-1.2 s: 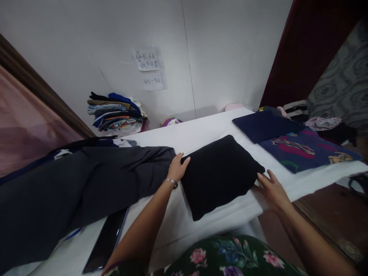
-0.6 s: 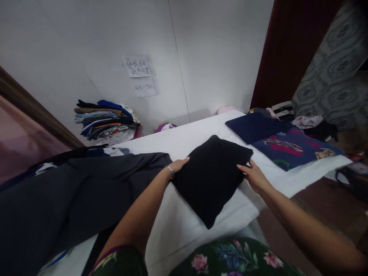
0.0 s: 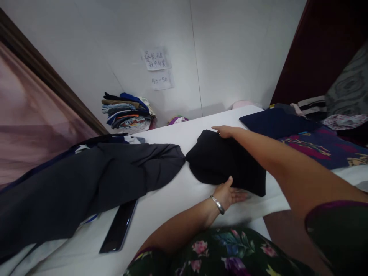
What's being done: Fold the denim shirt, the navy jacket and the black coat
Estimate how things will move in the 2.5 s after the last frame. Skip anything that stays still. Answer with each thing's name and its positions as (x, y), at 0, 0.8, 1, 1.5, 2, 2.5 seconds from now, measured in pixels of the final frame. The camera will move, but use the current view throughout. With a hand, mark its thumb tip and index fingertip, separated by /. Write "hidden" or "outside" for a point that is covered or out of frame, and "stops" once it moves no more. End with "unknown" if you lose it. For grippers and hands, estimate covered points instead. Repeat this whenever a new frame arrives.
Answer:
left hand: (229, 175)/(235, 182) (201, 179)/(198, 172) (202, 175)/(201, 168) (200, 170)/(204, 162) (202, 159)/(204, 154) (210, 174)/(210, 169)
right hand: (220, 136)/(212, 128) (257, 187)/(264, 169) (251, 190)/(258, 170) (252, 185)/(254, 168) (257, 184)/(253, 170) (269, 190)/(263, 172)

